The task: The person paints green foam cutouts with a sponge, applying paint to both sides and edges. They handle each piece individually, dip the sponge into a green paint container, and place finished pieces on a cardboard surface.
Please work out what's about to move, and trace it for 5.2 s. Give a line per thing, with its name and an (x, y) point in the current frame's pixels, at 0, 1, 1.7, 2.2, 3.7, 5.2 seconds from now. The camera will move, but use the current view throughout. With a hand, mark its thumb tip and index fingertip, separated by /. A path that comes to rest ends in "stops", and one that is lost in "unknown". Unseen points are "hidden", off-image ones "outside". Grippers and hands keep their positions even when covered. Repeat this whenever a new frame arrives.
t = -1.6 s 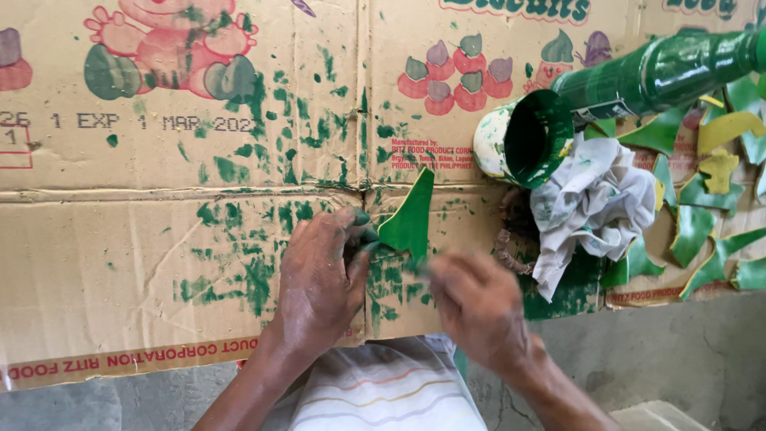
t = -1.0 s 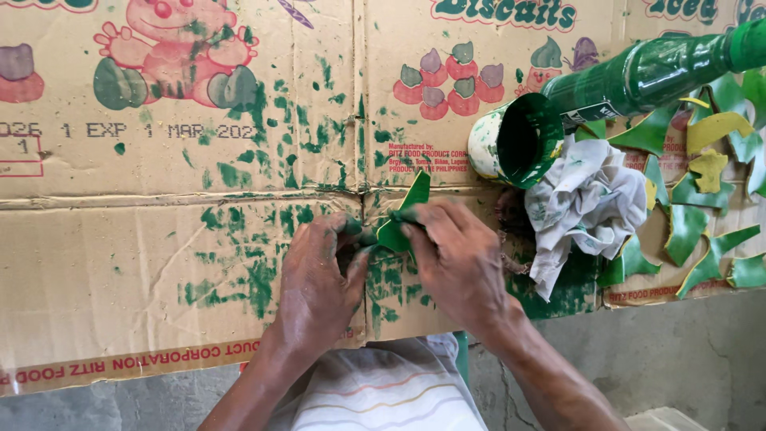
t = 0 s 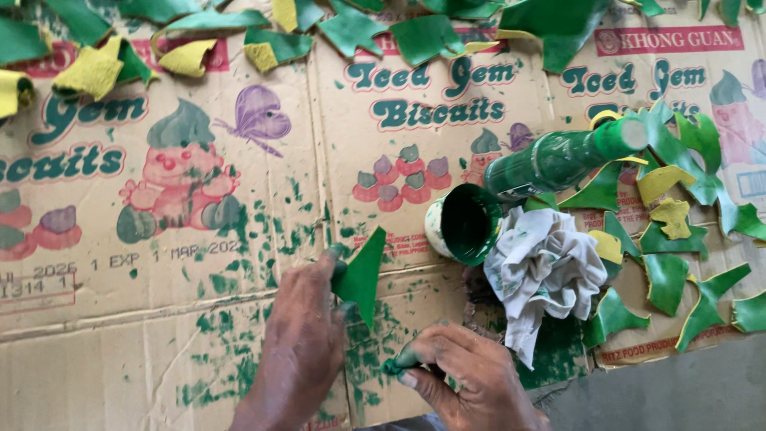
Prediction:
triangular green foam cutout: (361, 275) (520, 83) (498, 72) stops
small paint-soaked sponge: (393, 366) (555, 328) (536, 289) (399, 260) (429, 266) (429, 266)
white cloth rag: (545, 271) (545, 271) (545, 271) (545, 271) (573, 397) (643, 352)
left hand: (338, 315)/(331, 251) (497, 106)/(529, 66) (459, 143)/(491, 96) (362, 289)/(380, 247) (604, 316)/(606, 306) (576, 299)/(598, 280)
right hand: (406, 376)/(412, 357) (597, 341)/(599, 311) (548, 294)/(562, 277) (411, 281)/(418, 263) (557, 363)/(576, 317) (600, 357)/(607, 340)

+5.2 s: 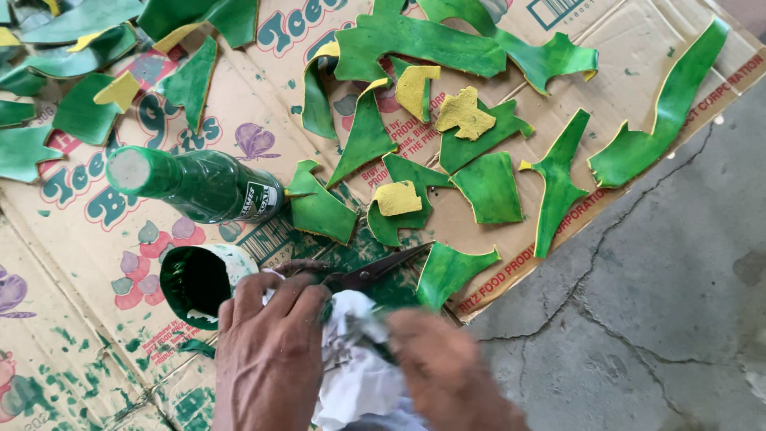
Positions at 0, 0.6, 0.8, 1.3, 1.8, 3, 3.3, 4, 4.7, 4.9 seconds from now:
white cloth rag: (356, 365) (348, 317) stops
stack of green foam cutouts: hidden hidden hidden hidden (400, 195) (513, 185) (500, 199) (481, 150) (492, 147) (478, 155)
flared green foam cutout: (449, 272) (430, 277) (428, 277) (435, 261) (402, 195) hidden hidden hidden hidden hidden
notched green foam cutout: (318, 206) (318, 206) (321, 201) (336, 207) (344, 224) hidden hidden hidden hidden hidden
three-pronged green foam cutout: (557, 180) (557, 180) (557, 180) (557, 180) (557, 180) (554, 171) (547, 193) (499, 149) (496, 152) hidden
long hooked green foam cutout: (664, 117) (664, 117) (664, 117) (664, 117) (664, 117) (664, 117) (664, 117) (664, 117) (577, 123) (494, 102)
left hand: (317, 315)/(325, 284) (329, 243)/(315, 182) (330, 248)/(306, 190) (344, 243)/(288, 182) (333, 244)/(301, 200) (479, 206)/(494, 161) (478, 209)/(471, 180) (477, 180)/(445, 104) (490, 160)/(463, 122) (478, 159)/(454, 126)
right hand: (403, 344)/(391, 328) (452, 303)/(425, 264) (451, 299)/(427, 250) (437, 274)/(447, 234) (414, 209)/(441, 167) (537, 213)/(586, 173) (566, 191)/(580, 181) (516, 148)/(529, 114) (585, 206)/(582, 179) (505, 207)/(497, 191)

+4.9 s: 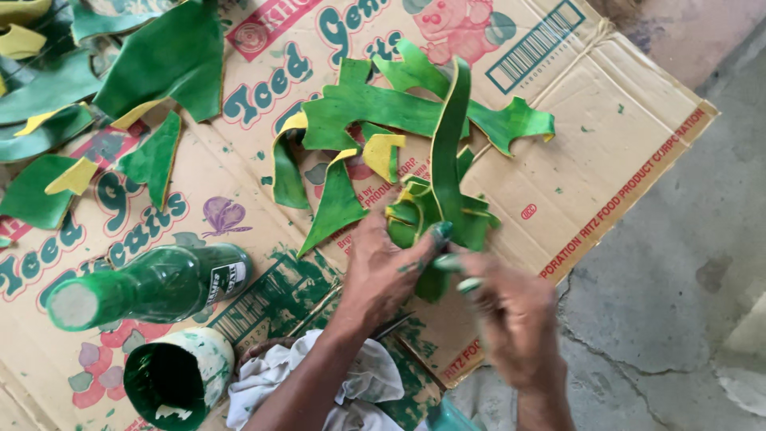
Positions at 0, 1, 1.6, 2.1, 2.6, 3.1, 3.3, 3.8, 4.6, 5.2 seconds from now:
curled green foam strip: (287, 165) (287, 165) (287, 165) (287, 165) (287, 165) (287, 165) (287, 165) (287, 165) (388, 244) (284, 327)
stack of green foam cutouts: (437, 221) (334, 307) (351, 277) (344, 272) (342, 272) (345, 272) (344, 274) (342, 266) (342, 281) (353, 416)
long hooked green foam cutout: (448, 156) (293, 273) (284, 225) (266, 220) (257, 225) (256, 222) (250, 225) (223, 221) (208, 236) outside
yellow-tipped tapered green foam cutout: (334, 202) (347, 200) (342, 254) (332, 246) hidden hidden hidden hidden hidden hidden
small folded yellow-green foam cutout: (383, 153) (383, 153) (383, 153) (353, 295) (366, 281) (376, 297) (375, 297) hidden hidden hidden
wide branching green foam cutout: (373, 110) (373, 110) (373, 110) (373, 110) (381, 114) (352, 249) (349, 248) (361, 227) (361, 241) hidden
long forked green foam cutout: (476, 114) (476, 114) (476, 114) (476, 114) (476, 114) (476, 114) (456, 89) (353, 283) (362, 294) (207, 423)
left hand: (437, 228)/(411, 192) (312, 327)/(303, 298) (331, 294)/(317, 264) (316, 282)/(311, 253) (316, 293)/(307, 253) (315, 291)/(311, 258) (314, 291)/(309, 257) (319, 291)/(308, 257) (319, 313)/(295, 268) outside
right hand: (468, 271)/(459, 253) (343, 240)/(319, 213) (366, 256)/(391, 247) (339, 316)/(341, 303) (338, 148)/(321, 120) (375, 290)/(375, 254) (434, 130)/(447, 82) (321, 285)/(325, 287) (376, 279)/(367, 261) outside

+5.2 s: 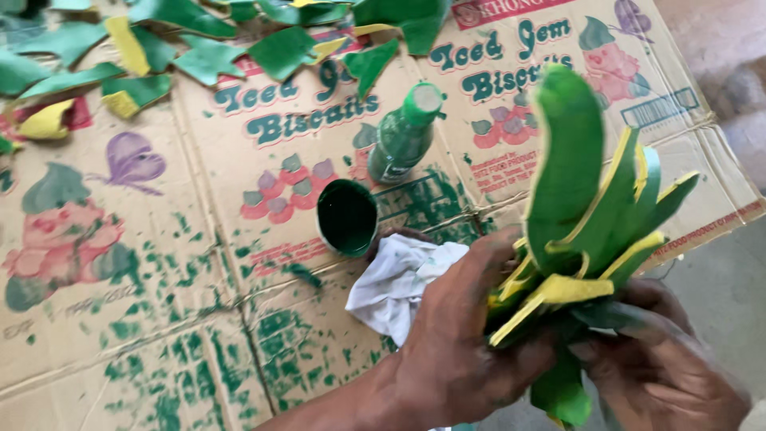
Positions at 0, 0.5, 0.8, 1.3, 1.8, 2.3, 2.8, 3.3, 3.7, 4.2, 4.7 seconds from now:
small paint-soaked sponge: (303, 274) (303, 274) (303, 274) (303, 274) (303, 274) (306, 249) (337, 261) (345, 188) (342, 189) (336, 192) (317, 272)
curled green foam strip: (565, 162) (225, 279) (83, 321) (84, 319) (69, 365) (233, 279) (251, 277) (291, 276) (297, 281) stops
stack of green foam cutouts: (577, 245) (167, 341) (19, 380) (46, 346) (5, 361) (50, 361) stops
long hooked green foam cutout: (277, 185) outside outside outside outside outside stops
wide branching green foam cutout: hidden hidden hidden (78, 291) (45, 311) (67, 308) stops
long forked green foam cutout: (349, 256) (144, 323) outside (10, 335) outside (49, 366) stops
left hand: (550, 331)/(525, 247) (187, 382)/(128, 331) (64, 410)/outside (93, 370)/(33, 349) (67, 374)/(15, 343) (227, 325)/(209, 288) (243, 322)/(226, 288) (280, 318)/(266, 279) (284, 363)/(274, 294) (286, 333)/(287, 299) (299, 356)/(296, 318)
right hand: (578, 341)/(590, 309) (239, 399)/(199, 350) outside/(48, 388) (125, 408)/(65, 345) (262, 290)/(249, 274) (295, 261)/(300, 235) (331, 268)/(327, 257) (351, 191)/(345, 183) (352, 192)/(343, 185) (346, 200)/(336, 186) (316, 283)/(311, 269)

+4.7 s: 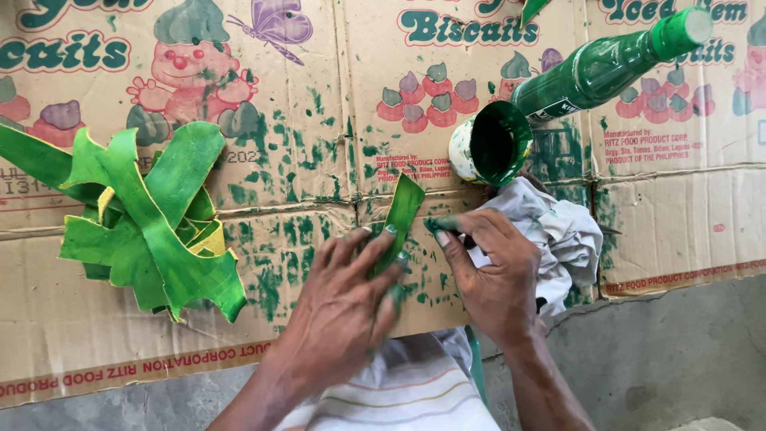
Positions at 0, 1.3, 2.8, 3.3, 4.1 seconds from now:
small paint-soaked sponge: (438, 224) (413, 175) (405, 183) (395, 234) (396, 306)
curled green foam strip: (400, 221) (399, 228) (394, 236) (398, 234) (401, 245)
left hand: (390, 302)/(397, 263) (371, 289)/(386, 245) (374, 289)/(365, 203) (373, 289)/(366, 201) (346, 275)/(375, 199)
right hand: (442, 237)/(445, 221) (417, 184)/(422, 170) (412, 194)/(413, 182) (409, 247)/(399, 232) (404, 308)/(394, 297)

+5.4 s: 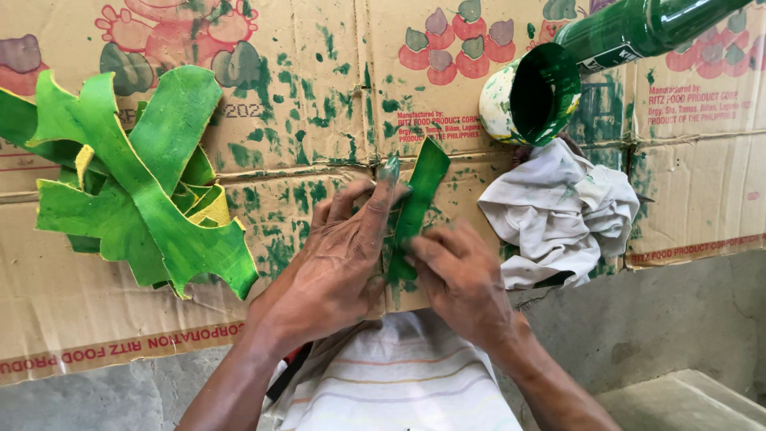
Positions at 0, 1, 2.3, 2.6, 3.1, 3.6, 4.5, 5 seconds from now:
small paint-soaked sponge: (407, 249) (470, 135) (485, 203) (485, 203) (485, 203) (485, 203) hidden hidden
white cloth rag: (559, 213) (559, 213) (583, 227) (583, 250) (583, 250) (583, 250) (565, 236) (564, 238)
curled green foam strip: (415, 206) (420, 216) (430, 209) (453, 215) (572, 270) (718, 318) outside outside
left hand: (375, 278)/(386, 176) (382, 286)/(384, 177) (407, 253)/(377, 194) (403, 260)/(374, 201) (490, 303)/(500, 239) (640, 345)/outside (560, 227)/(581, 207) (557, 227)/(578, 209)
right hand: (414, 262)/(412, 244) (475, 148)/(480, 138) (555, 235)/(571, 211) (464, 286)/(484, 252) (545, 324)/(593, 293) (672, 341)/(714, 314) outside outside

